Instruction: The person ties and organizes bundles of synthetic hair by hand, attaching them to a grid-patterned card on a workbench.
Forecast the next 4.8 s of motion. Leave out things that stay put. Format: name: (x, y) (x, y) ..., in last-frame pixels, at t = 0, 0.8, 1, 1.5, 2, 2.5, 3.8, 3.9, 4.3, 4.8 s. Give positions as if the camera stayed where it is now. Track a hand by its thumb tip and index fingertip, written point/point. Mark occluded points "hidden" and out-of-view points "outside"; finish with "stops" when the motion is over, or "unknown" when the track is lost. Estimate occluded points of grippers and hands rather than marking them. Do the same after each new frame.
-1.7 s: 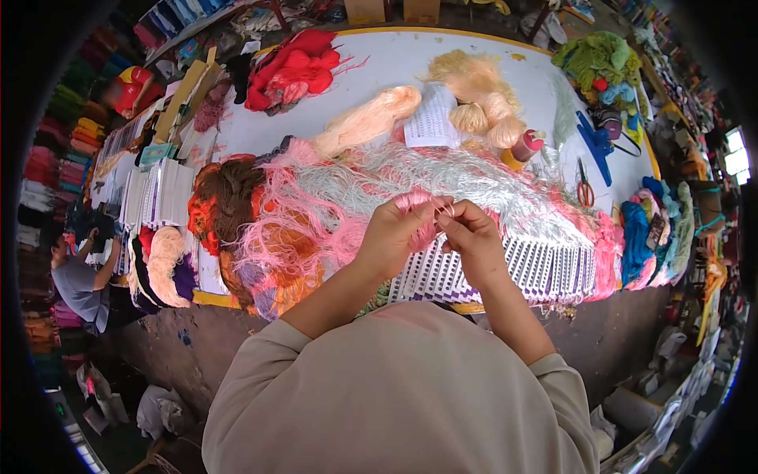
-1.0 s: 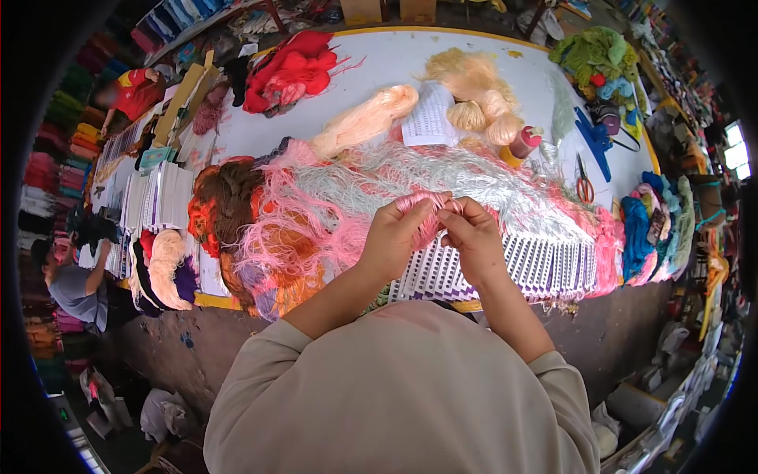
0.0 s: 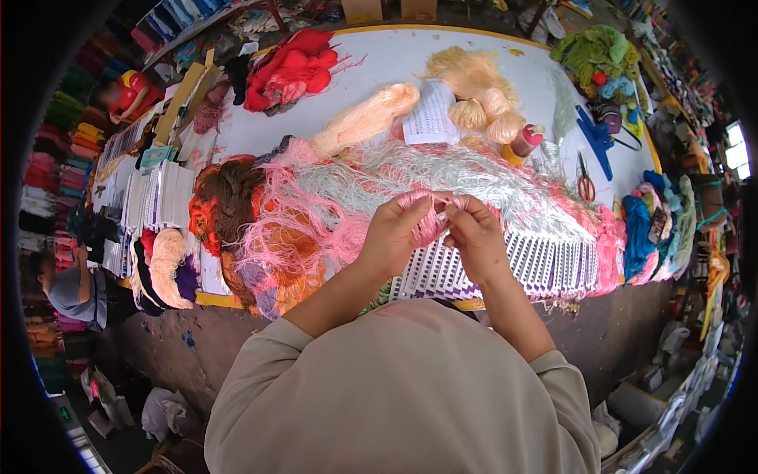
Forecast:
pink thread bundle: (424, 218) (427, 216) (421, 209) (308, 228) (332, 227) (391, 228) (376, 227) (376, 227) (371, 226) (366, 229)
left hand: (423, 199)/(442, 196) (436, 208)/(448, 201) (436, 206)/(444, 208) (215, 195)/(215, 197) (250, 212)/(264, 199) (432, 260)/(429, 268) (447, 238)/(445, 242) (447, 239)/(445, 243) (426, 232)/(425, 234) (426, 232)/(422, 235)
right hand: (452, 206)/(448, 207) (451, 215)/(450, 215) (450, 221)/(446, 221) (597, 238)/(598, 244) (556, 253)/(555, 242) (451, 272)/(450, 265) (453, 236)/(455, 234) stops

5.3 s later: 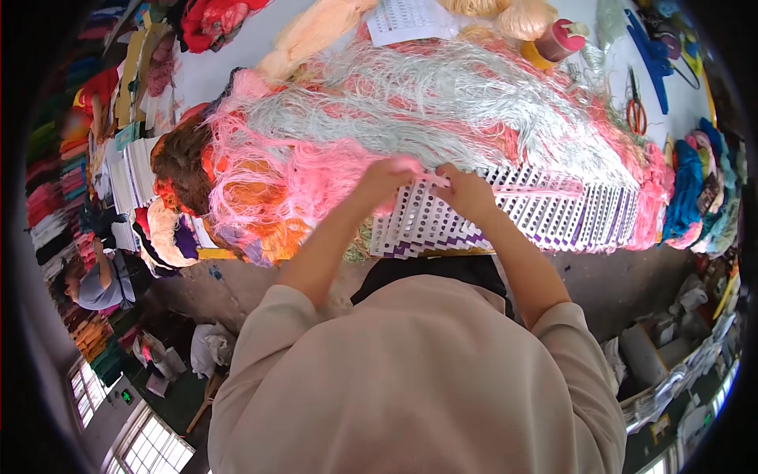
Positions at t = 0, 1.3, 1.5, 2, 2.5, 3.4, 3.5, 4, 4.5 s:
pink thread bundle: (326, 175) (370, 256) (376, 259) (375, 252) (370, 242) (365, 225) (361, 227) (266, 209) (266, 178)
left hand: (409, 176)/(407, 182) (358, 217)/(408, 208) (357, 224)/(422, 218) (368, 221)/(417, 211) (358, 208)/(411, 201) (385, 224)/(416, 209) (379, 212)/(408, 203) (197, 172)/(196, 177) (125, 220)/(127, 231)
right hand: (435, 192)/(444, 175) (419, 243)/(411, 236) (421, 242)/(415, 237) (422, 237)/(418, 240) (411, 226)/(407, 225) (412, 237)/(404, 228) (391, 263)/(384, 250) (652, 223)/(648, 232) (716, 251)/(717, 247)

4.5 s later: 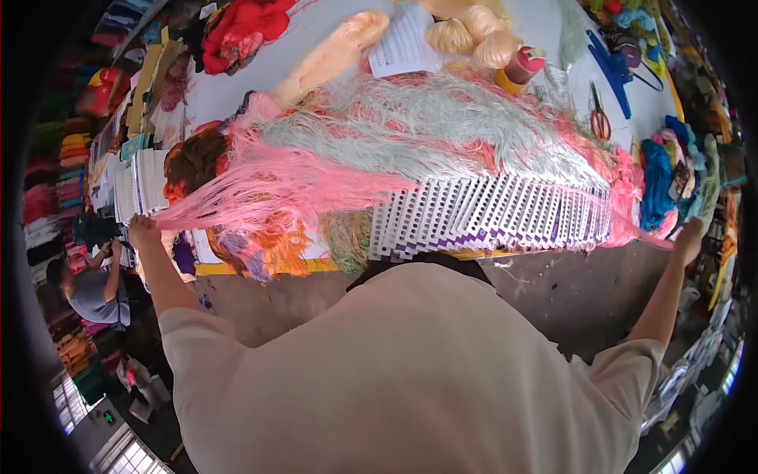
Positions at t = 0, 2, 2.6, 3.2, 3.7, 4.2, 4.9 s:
pink thread bundle: (272, 192) (337, 176) (345, 178) (347, 178) (344, 177) (356, 175) (324, 176)
left hand: (135, 213)/(136, 224) (322, 174)/(334, 171) (434, 185)/(432, 193) (419, 185)/(419, 188) (421, 175)/(421, 180) (428, 187)/(426, 191) (295, 158)/(309, 160)
right hand: (689, 220)/(690, 217) (669, 174)/(666, 169) (446, 182)/(448, 180) (446, 184)/(448, 181) (443, 188)/(443, 183) (441, 194)/(443, 182) (442, 198)/(444, 181)

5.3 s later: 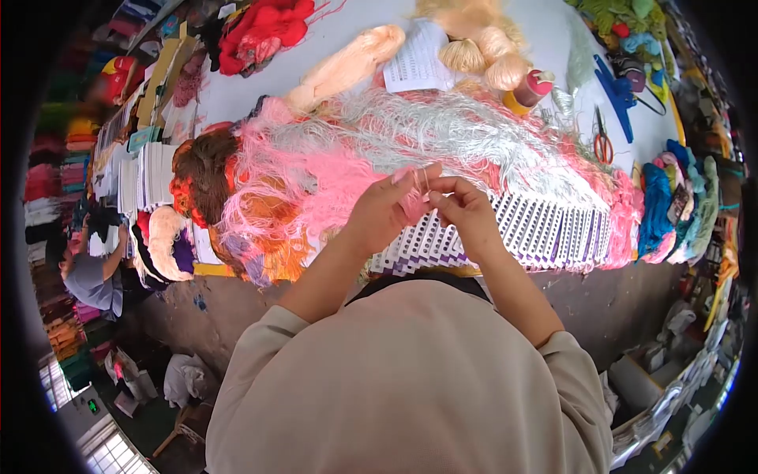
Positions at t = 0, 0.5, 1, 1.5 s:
right hand: (434, 198)/(431, 190) (440, 189)/(436, 190) (430, 193)/(429, 189) (447, 183)/(444, 187)

